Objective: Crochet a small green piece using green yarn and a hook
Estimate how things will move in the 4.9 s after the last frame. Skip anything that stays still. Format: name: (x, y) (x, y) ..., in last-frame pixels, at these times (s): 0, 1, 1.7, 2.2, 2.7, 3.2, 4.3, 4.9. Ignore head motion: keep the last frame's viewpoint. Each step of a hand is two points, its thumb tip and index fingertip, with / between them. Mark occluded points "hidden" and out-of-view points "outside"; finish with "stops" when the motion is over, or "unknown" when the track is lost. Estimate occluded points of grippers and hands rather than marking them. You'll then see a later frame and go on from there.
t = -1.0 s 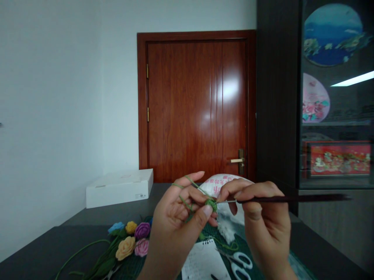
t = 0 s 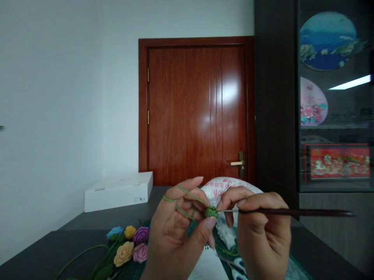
crochet hook with dark red handle: (279, 212) (272, 227) (225, 228) (254, 193) (229, 198) (222, 225) (250, 203) (235, 199)
small green crocheted piece: (212, 213) (211, 212) (213, 211) (210, 214) (210, 215) (213, 214) (211, 229) (210, 214)
left hand: (215, 216)/(199, 182) (216, 214)/(195, 174) (218, 211)/(195, 173) (216, 213)/(196, 171) (210, 214)/(195, 167) (215, 215)/(201, 171) (211, 235)/(218, 187) (212, 213)/(208, 182)
right hand: (252, 212)/(243, 211) (249, 225)/(243, 221) (225, 223)/(220, 225) (240, 191)/(232, 202) (221, 191)/(224, 207) (221, 212)/(216, 219) (246, 201)/(236, 208) (226, 198)/(219, 204)

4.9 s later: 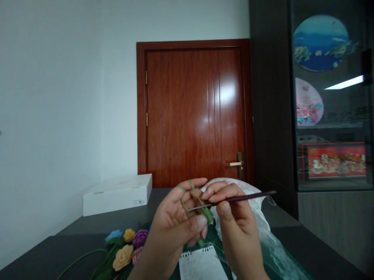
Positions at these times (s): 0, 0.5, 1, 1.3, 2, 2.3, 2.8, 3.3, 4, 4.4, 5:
crochet hook with dark red handle: (231, 200) (237, 191) (270, 228) (234, 237) (254, 246) (234, 244) (233, 241) (239, 189) (230, 189) (231, 208) (240, 198)
small green crocheted piece: (208, 215) (206, 215) (204, 213) (203, 209) (209, 210) (209, 211) (204, 204) (205, 213) (206, 222) (202, 207) (205, 227)
left hand: (209, 215)/(205, 184) (209, 215)/(206, 187) (208, 211)/(203, 186) (209, 211)/(202, 187) (216, 213)/(204, 185) (216, 214)/(202, 184) (206, 201)/(191, 171) (207, 212)/(203, 183) (208, 223)/(211, 195) (205, 203)/(196, 175) (207, 225)/(215, 189)
right hand: (223, 199)/(216, 205) (237, 192)/(226, 198) (235, 222)/(225, 217) (220, 220)/(211, 221) (240, 240)/(231, 229) (221, 227)/(220, 240) (217, 221)/(211, 220) (226, 186)/(224, 202) (223, 186)/(224, 205) (211, 202)/(217, 209) (240, 197)/(230, 205)

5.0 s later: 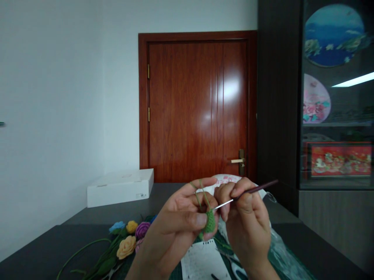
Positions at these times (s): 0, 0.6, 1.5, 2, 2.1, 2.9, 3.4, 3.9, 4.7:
crochet hook with dark red handle: (245, 194) (231, 187) (222, 215) (222, 247) (221, 246) (228, 248) (231, 251) (237, 276) (217, 266)
small green crocheted piece: (209, 221) (209, 204) (202, 232) (198, 271) (199, 272) (197, 272) (197, 274) (195, 270) (193, 271)
left hand: (211, 219)/(219, 184) (213, 204)/(205, 177) (211, 234)/(205, 211) (205, 276)/(196, 246) (205, 276)/(197, 248) (200, 275)/(193, 274) (198, 277)/(195, 279) (194, 276)/(202, 258) (185, 275)/(192, 257)
right hand: (245, 192)/(235, 200) (220, 188)/(213, 197) (216, 212)/(211, 222) (215, 245)/(210, 255) (216, 245)/(212, 255) (217, 253)/(213, 258) (217, 255)/(211, 258) (215, 276)/(207, 270) (211, 259)/(210, 274)

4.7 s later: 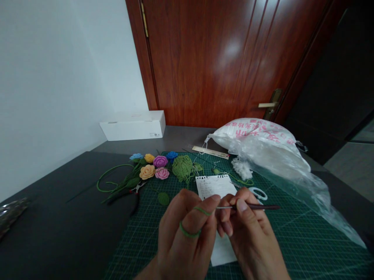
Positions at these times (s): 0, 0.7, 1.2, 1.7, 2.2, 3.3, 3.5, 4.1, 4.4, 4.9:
crochet hook with dark red handle: (245, 207) (218, 202) (222, 204) (230, 270) (285, 230) (265, 215) (280, 216) (271, 211) (264, 215) (249, 206)
small green crocheted piece: (216, 210) (216, 212) (213, 211) (215, 205) (214, 204) (222, 219) (223, 226) (225, 229) (219, 207) (215, 201)
left hand: (204, 210)/(218, 201) (217, 222)/(233, 220) (207, 210)/(216, 205) (218, 208)/(207, 204) (222, 206)/(209, 186) (228, 221)/(206, 159) (228, 229)/(210, 161) (228, 227)/(221, 176) (225, 210)/(211, 169) (221, 208)/(215, 178)
right hand: (237, 199)/(235, 212) (228, 200)/(219, 209) (227, 197)/(224, 206) (216, 218)/(212, 229) (244, 200)/(237, 206) (244, 191)/(235, 203) (250, 192)/(244, 204) (242, 187)/(240, 207) (232, 194)/(227, 201) (229, 189)/(222, 193)

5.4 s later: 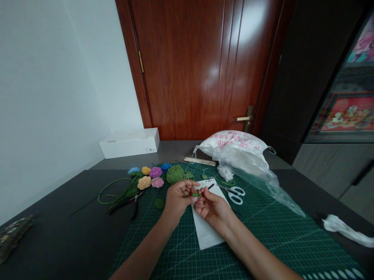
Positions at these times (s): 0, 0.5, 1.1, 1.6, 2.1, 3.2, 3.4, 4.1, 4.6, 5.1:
crochet hook with dark red handle: (206, 191) (205, 189) (224, 176) (206, 187) (205, 187) (199, 204) (202, 208) stops
small green crocheted piece: (195, 194) (191, 191) (194, 191) (195, 191) (193, 191) (188, 185) (188, 185) (192, 186) stops
black tweezers: hidden hidden (221, 206) (221, 206) (221, 206) (221, 206) (221, 206) (217, 178) (211, 184) (209, 188)
left hand: (198, 199)/(199, 187) (189, 192)/(194, 190) (166, 178)/(167, 177) (200, 195)/(200, 187) (190, 181)/(191, 176) (188, 183)/(190, 182) (189, 183)/(190, 182) (194, 189)/(193, 185) (197, 191)/(194, 187) (193, 190)/(192, 186)
right hand: (203, 187)/(202, 191) (198, 188)/(197, 194) (215, 176)/(215, 180) (201, 185)/(202, 190) (200, 184)/(200, 194) (204, 204)/(205, 203) (224, 186)/(223, 188) (218, 174)/(223, 178) (213, 182)/(211, 185) (209, 188)/(207, 189)

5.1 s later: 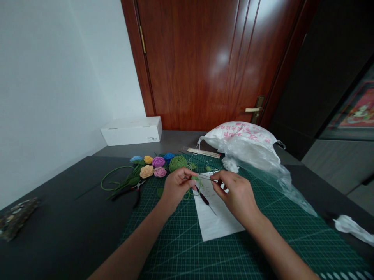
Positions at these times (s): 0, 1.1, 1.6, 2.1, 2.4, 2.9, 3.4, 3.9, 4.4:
small green crocheted piece: (196, 179) (198, 185) (198, 187) (198, 180) (199, 181) (198, 181) (196, 177) (199, 178) (189, 170)
black tweezers: (214, 180) (204, 185) (203, 184) (211, 183) (211, 184) (211, 184) (212, 183) (212, 183) (220, 178)
left hand: (197, 182)/(196, 177) (197, 182)/(197, 180) (195, 183)/(198, 183) (199, 177)/(199, 180) (200, 178)/(201, 178) (198, 178)/(198, 181) (202, 177)/(199, 176) (201, 180)/(202, 175) (191, 169)/(190, 170)
right hand: (214, 181)/(212, 182) (209, 187)/(206, 192) (209, 188)/(205, 191) (212, 184)/(208, 188) (210, 185)/(208, 189) (211, 183)/(206, 187) (210, 184)/(205, 188) (213, 183)/(207, 183) (221, 180)/(218, 179)

